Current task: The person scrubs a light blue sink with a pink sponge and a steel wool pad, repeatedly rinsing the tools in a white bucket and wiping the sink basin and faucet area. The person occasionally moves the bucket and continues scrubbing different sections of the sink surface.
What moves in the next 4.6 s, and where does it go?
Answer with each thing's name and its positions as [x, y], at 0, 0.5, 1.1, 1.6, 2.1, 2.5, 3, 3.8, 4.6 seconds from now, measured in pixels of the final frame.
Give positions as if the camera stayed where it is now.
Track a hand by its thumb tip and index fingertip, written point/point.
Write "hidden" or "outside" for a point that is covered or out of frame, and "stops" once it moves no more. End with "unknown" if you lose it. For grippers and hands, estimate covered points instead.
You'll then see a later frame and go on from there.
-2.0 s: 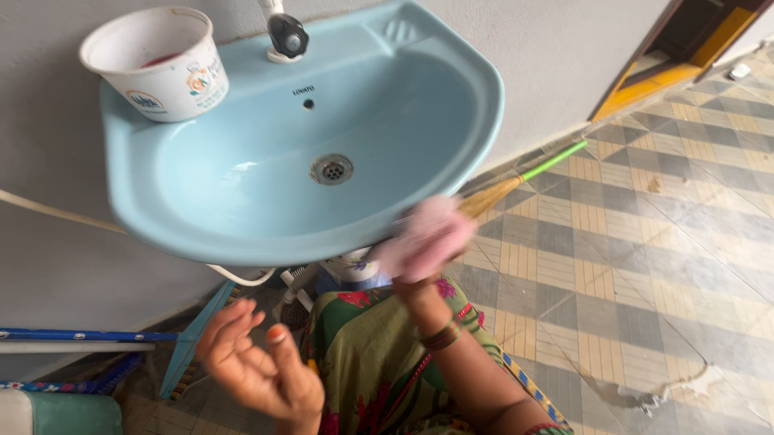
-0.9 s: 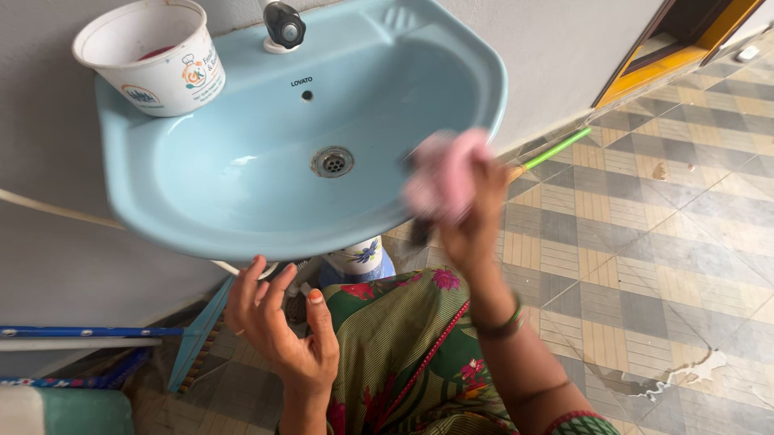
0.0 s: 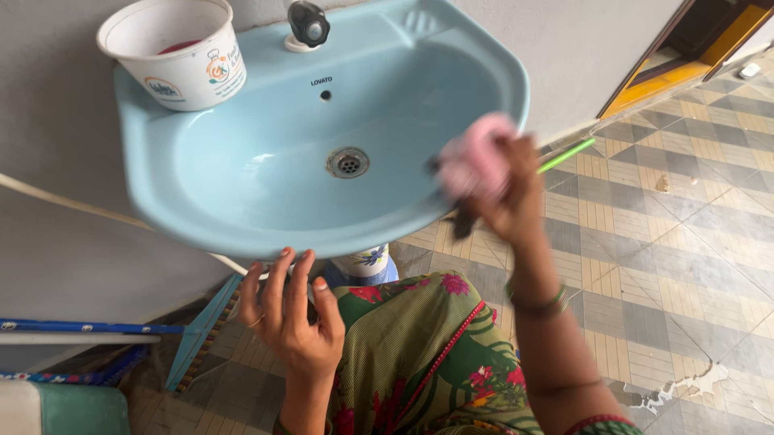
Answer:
pink sponge with steel wool pad: [474, 167] [397, 223] [460, 175] [511, 72] [467, 172] [513, 104] [475, 178] [491, 154] [505, 47]
right hand: [459, 187]/[472, 142] [399, 253]/[404, 210] [450, 194]/[461, 158] [501, 83]/[505, 66] [448, 224]/[455, 165] [515, 120]/[515, 90] [470, 206]/[465, 165] [484, 172]/[487, 138] [500, 58]/[510, 29]

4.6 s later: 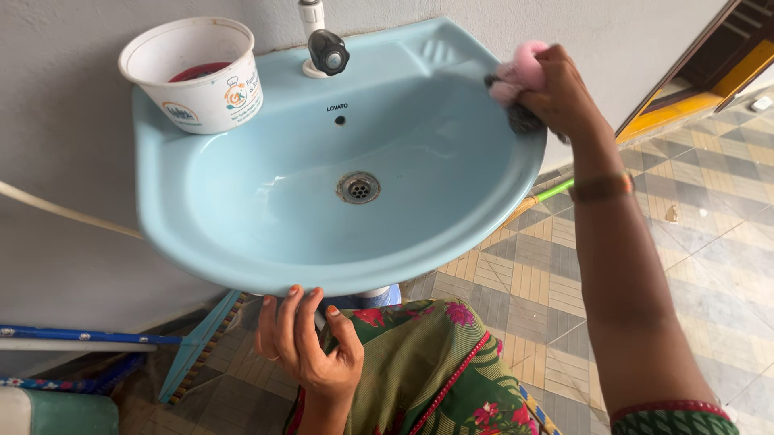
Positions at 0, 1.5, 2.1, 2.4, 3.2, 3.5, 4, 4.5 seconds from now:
pink sponge with steel wool pad: [521, 81] [262, 275] [542, 120] [479, 55] [413, 43] [388, 86] [378, 72] [392, 67]
left hand: [328, 309]/[316, 291] [188, 401]/[140, 390] [293, 341]/[267, 320] [291, 317]/[273, 298] [293, 332]/[287, 317] [294, 327]/[286, 316] [289, 318]/[283, 306] [196, 248]/[165, 224]
right hand: [516, 91]/[528, 64] [260, 302]/[233, 266] [525, 147]/[523, 107] [474, 64]/[459, 58] [408, 58]/[394, 45] [405, 89]/[383, 68] [392, 83]/[380, 65] [399, 80]/[383, 58]

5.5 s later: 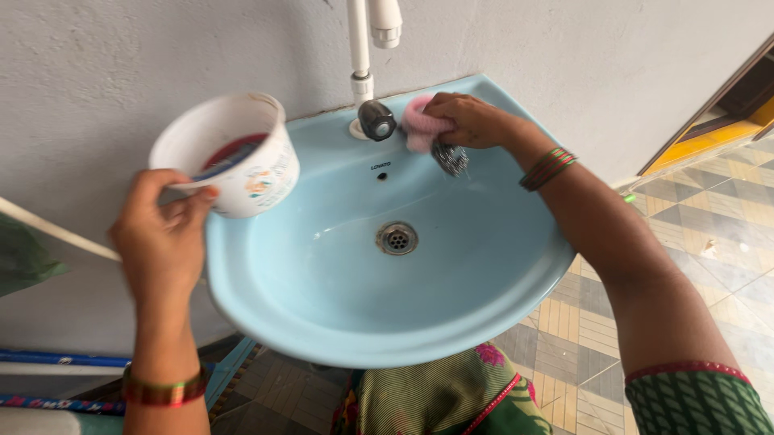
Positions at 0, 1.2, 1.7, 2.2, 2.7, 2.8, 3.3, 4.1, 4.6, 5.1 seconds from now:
pink sponge with steel wool pad: [432, 128] [285, 190] [412, 156] [328, 148] [334, 170] [333, 187] [381, 170] [279, 245] [459, 277] [353, 300]
white plastic bucket: [227, 156] [120, 215] [212, 155] [219, 153] [230, 150] [239, 149] stops
left hand: [211, 189]/[183, 181] [102, 277]/[66, 281] [214, 191]/[184, 189] [240, 192]/[208, 188] [243, 186]/[211, 176] [245, 176]/[215, 159] [226, 191]/[172, 161] [209, 221]/[180, 172] [213, 219]/[188, 174] [218, 214]/[193, 176]
right hand: [444, 140]/[427, 122] [313, 204]/[271, 188] [418, 168]/[403, 150] [319, 153]/[324, 125] [342, 177]/[328, 156] [345, 198]/[326, 175] [385, 183]/[372, 161] [310, 267]/[278, 233] [460, 276]/[447, 276] [373, 311]/[341, 288]

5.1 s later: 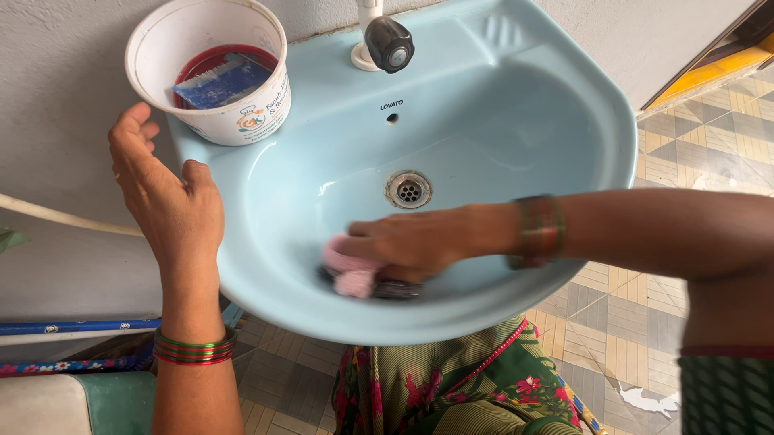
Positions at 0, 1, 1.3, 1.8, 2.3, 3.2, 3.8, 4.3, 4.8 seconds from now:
pink sponge with steel wool pad: [363, 266] [476, 109] [327, 150] [497, 109] [464, 154] [397, 230] [421, 172] [411, 198] [420, 167]
left hand: [190, 167]/[149, 117] [201, 165]/[150, 123] [198, 164]/[144, 119] [197, 165]/[149, 119] [189, 176]/[172, 152] [193, 180]/[194, 169] stops
right hand: [387, 278]/[349, 253] [462, 151]/[460, 140] [344, 178]/[322, 166] [483, 149]/[469, 130] [449, 161]/[457, 140] [396, 233]/[381, 221] [413, 169]/[433, 153] [413, 187]/[409, 177] [418, 157]/[418, 146]

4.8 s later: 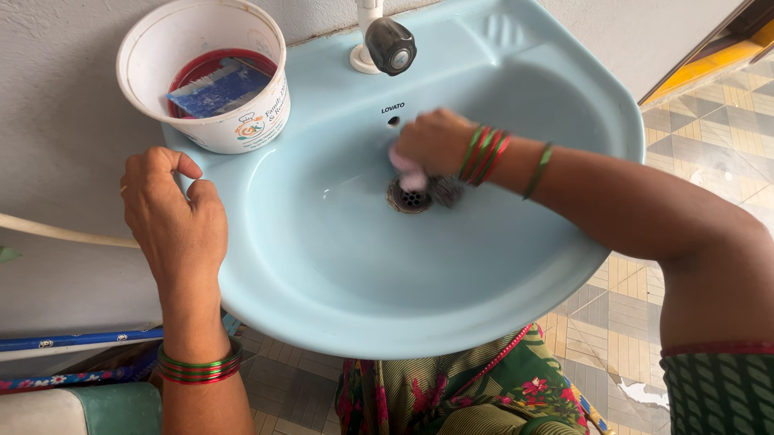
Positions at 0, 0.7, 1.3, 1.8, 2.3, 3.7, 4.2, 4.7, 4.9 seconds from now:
pink sponge with steel wool pad: [421, 172] [465, 152] [402, 188] [384, 217] [430, 266] [478, 82] [510, 77] [486, 230] [521, 183]
right hand: [419, 162]/[419, 151] [445, 161]/[468, 152] [408, 185]/[388, 181] [389, 221]/[369, 207] [434, 263]/[399, 253] [479, 87]/[493, 73] [497, 84]/[503, 78] [485, 222]/[493, 220] [500, 196]/[514, 176]

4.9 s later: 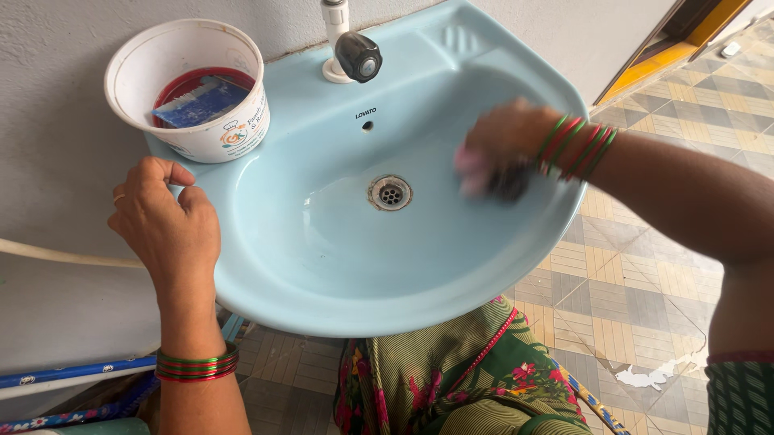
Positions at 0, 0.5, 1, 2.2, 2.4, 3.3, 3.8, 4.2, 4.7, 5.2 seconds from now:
pink sponge with steel wool pad: [489, 169] [449, 18] [414, 75] [432, 65] [424, 67] [410, 52] [399, 93] [411, 86] [421, 42] [438, 38]
left hand: [182, 200]/[186, 186] [180, 194]/[184, 183] [176, 203]/[186, 187] [171, 207]/[184, 191] [172, 207]/[183, 188] [202, 230]/[201, 218] [379, 271]/[374, 247] [386, 263]/[373, 240] stops
right hand: [471, 183]/[481, 164] [466, 20]/[446, 3] [428, 84]/[398, 56] [440, 69]/[429, 39] [429, 65]/[418, 40] [422, 54]/[409, 28] [419, 86]/[391, 73] [416, 93]/[401, 60] [434, 57]/[417, 30] [443, 49]/[431, 29]

